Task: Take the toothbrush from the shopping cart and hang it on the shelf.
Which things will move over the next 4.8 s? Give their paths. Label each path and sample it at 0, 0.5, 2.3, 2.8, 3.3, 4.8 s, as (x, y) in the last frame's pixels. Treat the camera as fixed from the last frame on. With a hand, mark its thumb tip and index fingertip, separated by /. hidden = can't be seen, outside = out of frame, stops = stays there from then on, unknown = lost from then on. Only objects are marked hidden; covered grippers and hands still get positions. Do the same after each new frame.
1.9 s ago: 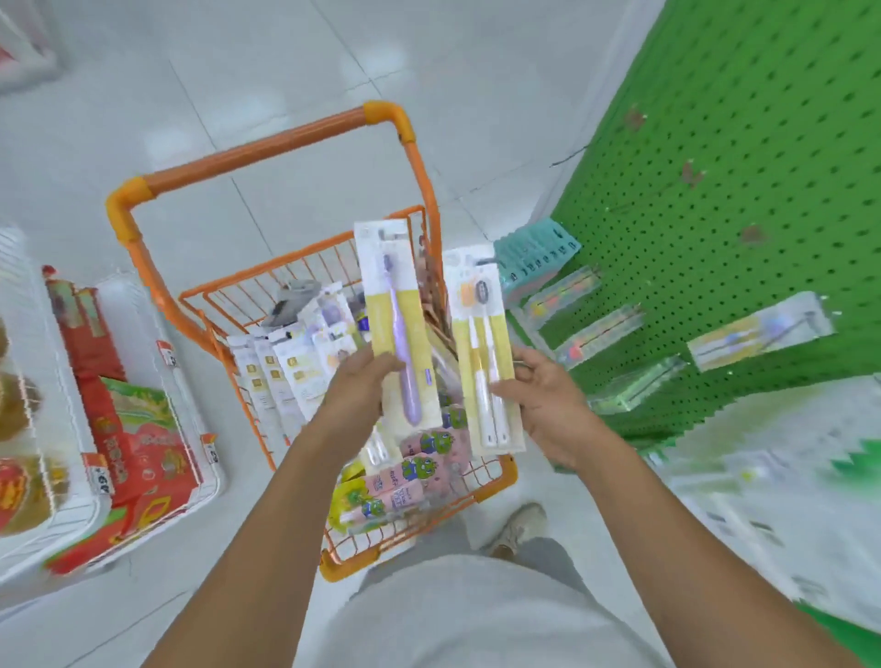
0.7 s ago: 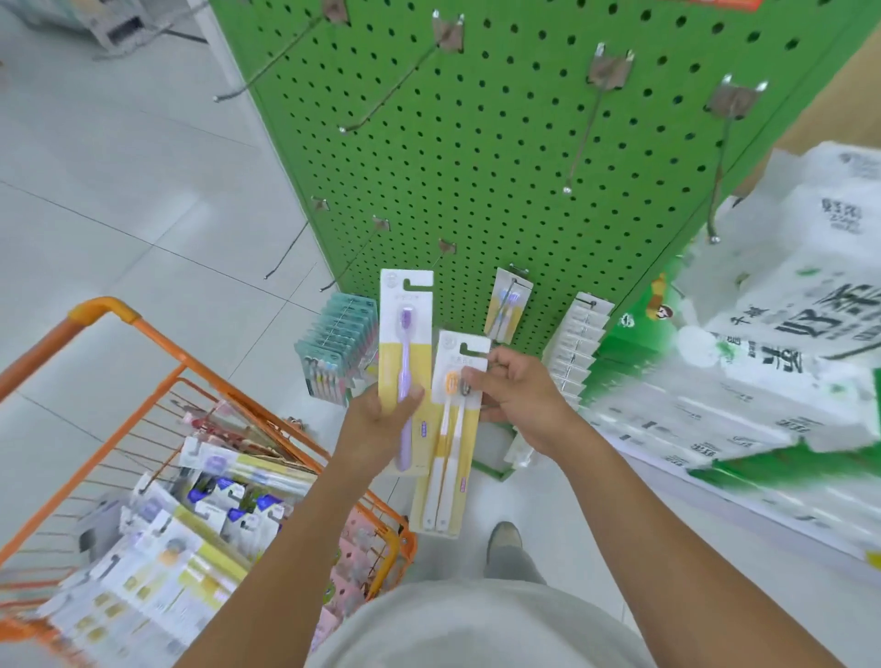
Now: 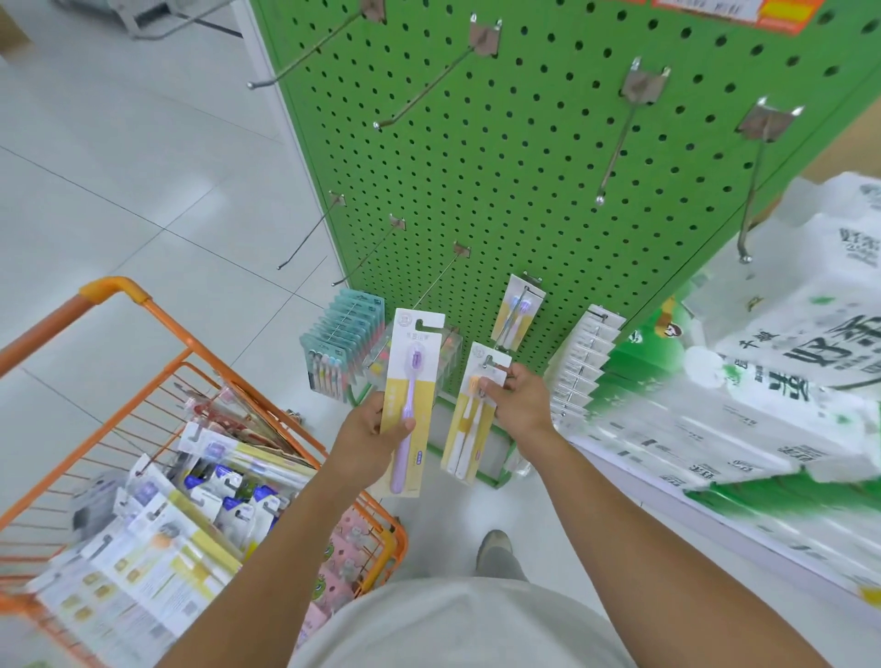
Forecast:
single purple toothbrush pack: (410, 401) (422, 397) (441, 296) (456, 289) stops
orange and black twin toothbrush pack: (475, 412) (506, 333) (516, 320) stops
orange and black twin toothbrush pack: (186, 554) (186, 554) (186, 554) (186, 554) (206, 558) (175, 576)
blue and purple twin toothbrush pack: (248, 457) (248, 457) (248, 457) (248, 457) (248, 457) (195, 460)
left hand: (413, 417)/(414, 411) (425, 411)/(426, 404) (316, 445)/(317, 436) (253, 509)/(250, 508) (177, 582)/(159, 590) (180, 562)/(176, 554)
right hand: (484, 381)/(488, 374) (525, 317)/(525, 322) (448, 284)/(446, 297) (381, 385)/(373, 390) (190, 571)/(212, 535) (219, 454)/(211, 456)

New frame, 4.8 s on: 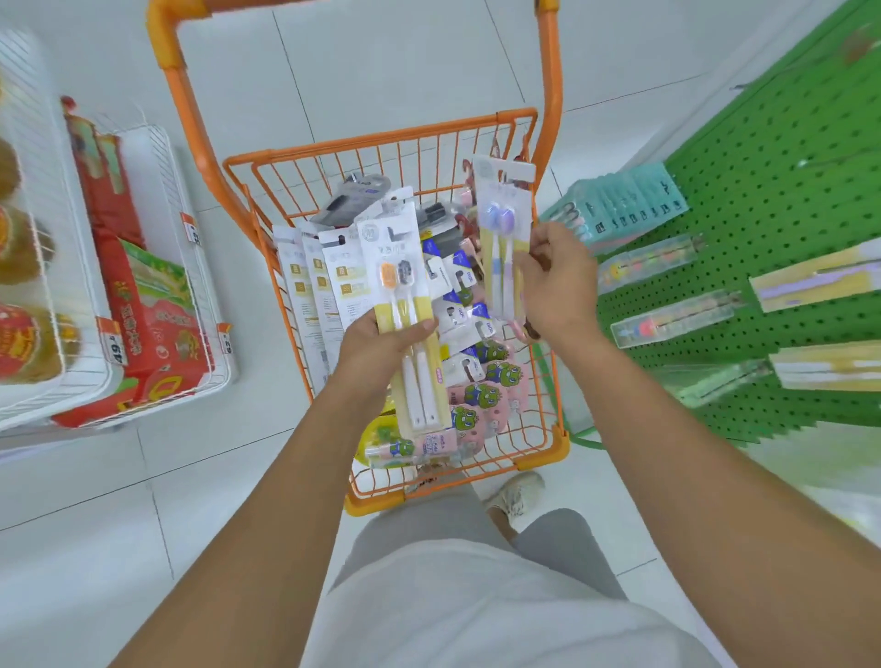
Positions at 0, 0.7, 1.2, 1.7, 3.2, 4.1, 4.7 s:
orange and black twin toothbrush pack: (406, 328) (692, 405) (680, 395) (688, 380) (722, 406) (788, 373) (799, 370)
blue and purple twin toothbrush pack: (502, 241) outside (865, 497) (868, 446) outside outside hidden
left hand: (434, 326)/(424, 312) (814, 468)/(803, 437) (798, 430)/(781, 423) (817, 411)/(800, 403) (791, 416)/(773, 391) (763, 407)/(746, 389) (608, 386)/(605, 382)
right hand: (526, 254)/(522, 251) outside outside (880, 423)/outside (879, 435)/outside outside (725, 421)/(721, 418)

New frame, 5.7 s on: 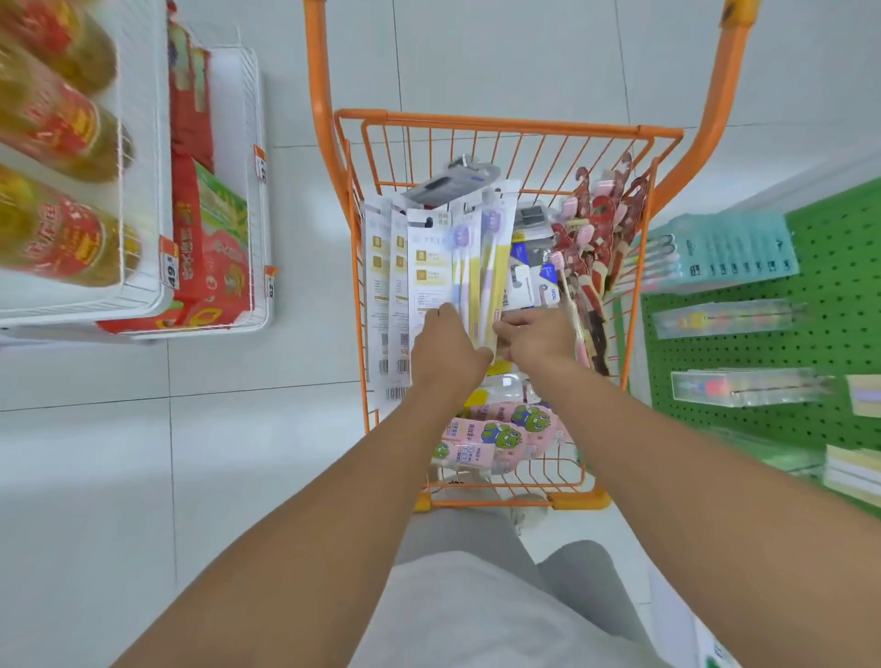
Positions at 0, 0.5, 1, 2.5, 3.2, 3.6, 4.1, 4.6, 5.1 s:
blue and purple twin toothbrush pack: (494, 262) (589, 347) outside outside outside outside outside hidden hidden
blue and purple twin toothbrush pack: (465, 269) (498, 271) outside (850, 455) (858, 505) (779, 490) (824, 501) (880, 488) (879, 490)
left hand: (484, 347)/(453, 325) (521, 348)/(529, 336) (879, 636)/outside (863, 557)/(863, 498) (871, 595)/(872, 534) (822, 528)/(818, 509) (797, 517)/(801, 505) (778, 517)/(777, 504) (510, 385)/(474, 352)
right hand: (497, 326)/(496, 331) (598, 403)/(602, 411) outside outside outside outside outside outside (621, 466)/(623, 468)

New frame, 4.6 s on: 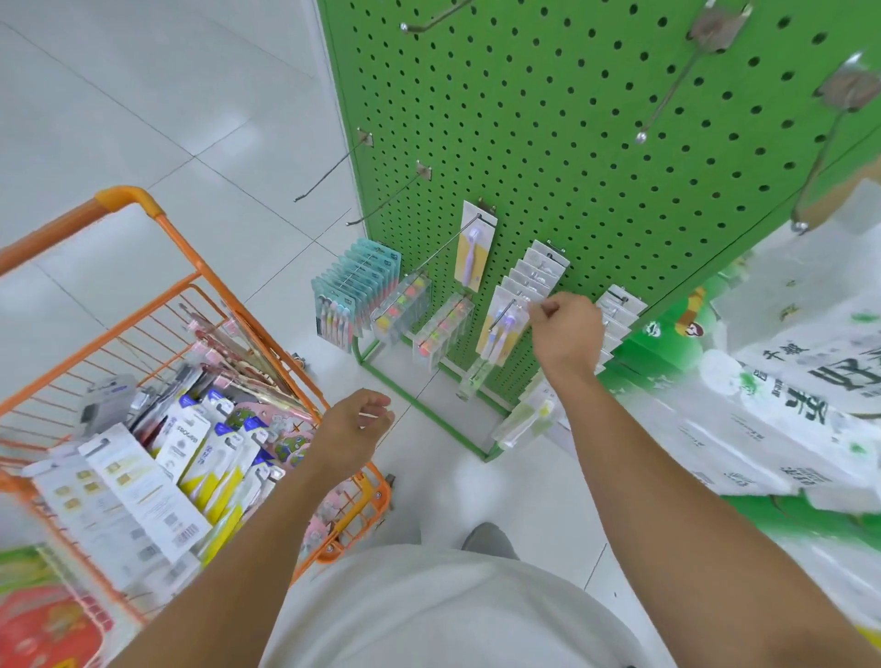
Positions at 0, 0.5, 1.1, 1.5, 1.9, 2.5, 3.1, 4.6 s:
single blue toothbrush pack: (145, 492) (145, 492) (140, 480) (122, 483) (81, 450) (176, 427) (189, 421) (225, 370)
yellow, white and blue toothbrush pack: (182, 441) (182, 441) (182, 441) (142, 447) (204, 414) (296, 431) (313, 445) (195, 435)
single purple toothbrush pack: hidden hidden (142, 473) (142, 473) (142, 473) (142, 473) (142, 473) (334, 358)
left hand: (389, 413)/(390, 405) (181, 498)/(150, 500) (149, 510)/(98, 518) (98, 506)/(95, 493) (72, 480)/(82, 474) (200, 470)/(176, 427) (218, 435)/(180, 446) (245, 371)/(246, 366)
right hand: (534, 304)/(537, 321) (273, 477)/(281, 475) (178, 439)/(204, 418) (160, 420)/(160, 433) (208, 340)/(207, 350) (299, 306)/(229, 354) (298, 361)/(292, 390) (314, 337)/(259, 390)

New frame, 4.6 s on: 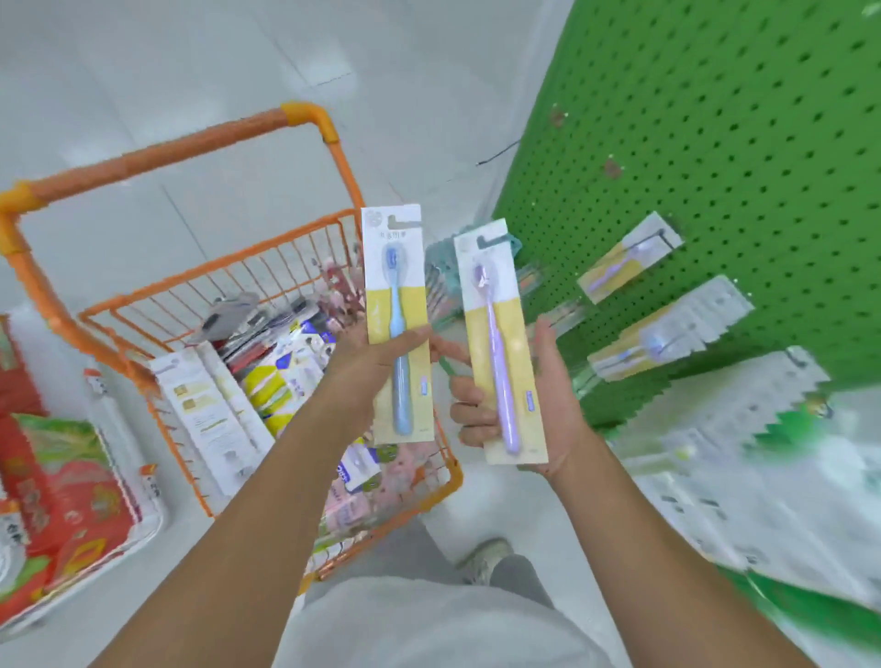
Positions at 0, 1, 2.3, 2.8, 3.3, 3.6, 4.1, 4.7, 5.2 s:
single blue toothbrush pack: (398, 324) (490, 328) (486, 308) (499, 322) (505, 347) (514, 348) (555, 319) (589, 292) (576, 283)
single purple toothbrush pack: (500, 342) (541, 369) hidden (637, 251) (637, 251) (637, 251) (637, 251) (637, 251) hidden
left hand: (428, 332)/(424, 326) (535, 344)/(524, 324) (537, 288)/(532, 275) (553, 316)/(544, 308) (524, 335)/(527, 332) (523, 335)/(524, 330) (511, 321)/(506, 313) (512, 301)/(512, 298) (491, 309)/(492, 306)
right hand: (522, 319)/(434, 356) (584, 332)/(587, 339) unknown

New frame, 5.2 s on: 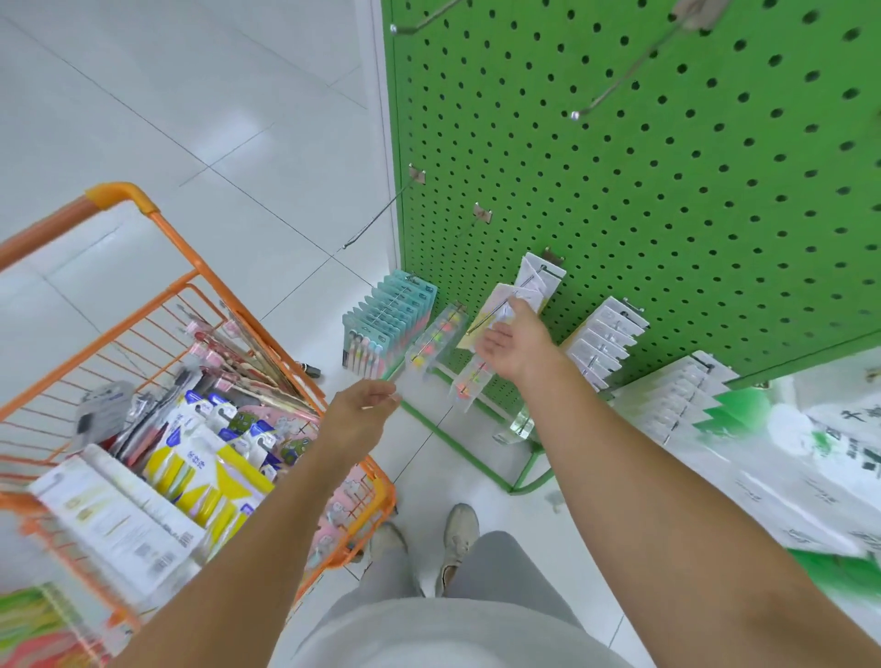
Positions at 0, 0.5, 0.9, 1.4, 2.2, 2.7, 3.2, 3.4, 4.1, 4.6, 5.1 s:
single blue toothbrush pack: (496, 317) (510, 307) (520, 314) (520, 314) (520, 314) (520, 314) (520, 314) (520, 314) (520, 314) (520, 314) hidden
single yellow toothbrush pack: (107, 525) (107, 525) (107, 525) (75, 515) (67, 532) outside (107, 499) (170, 469) (374, 393) (382, 392) (415, 389)
single yellow toothbrush pack: (146, 496) (146, 496) (146, 496) hidden hidden (131, 520) (177, 482) (224, 447) (444, 411) (469, 376) (505, 321)
left hand: (394, 394)/(396, 389) (336, 431)/(336, 431) (119, 570)/(101, 566) (105, 573)/(121, 529) (72, 505)/(93, 511) (26, 578)/outside (129, 485)/(156, 473) (216, 467)/(223, 448) (398, 388)/(398, 394) (397, 378)/(400, 382) (424, 387)/(423, 391)
right hand: (500, 300)/(487, 326) (503, 338)/(495, 348) (179, 552)/(194, 537) (130, 558)/(169, 521) (117, 535)/(113, 551) (147, 574)/(174, 549) (181, 536)/(183, 525) (224, 540)/(230, 534) (459, 409)/(453, 402) (483, 374)/(476, 381) (516, 325)/(505, 356)

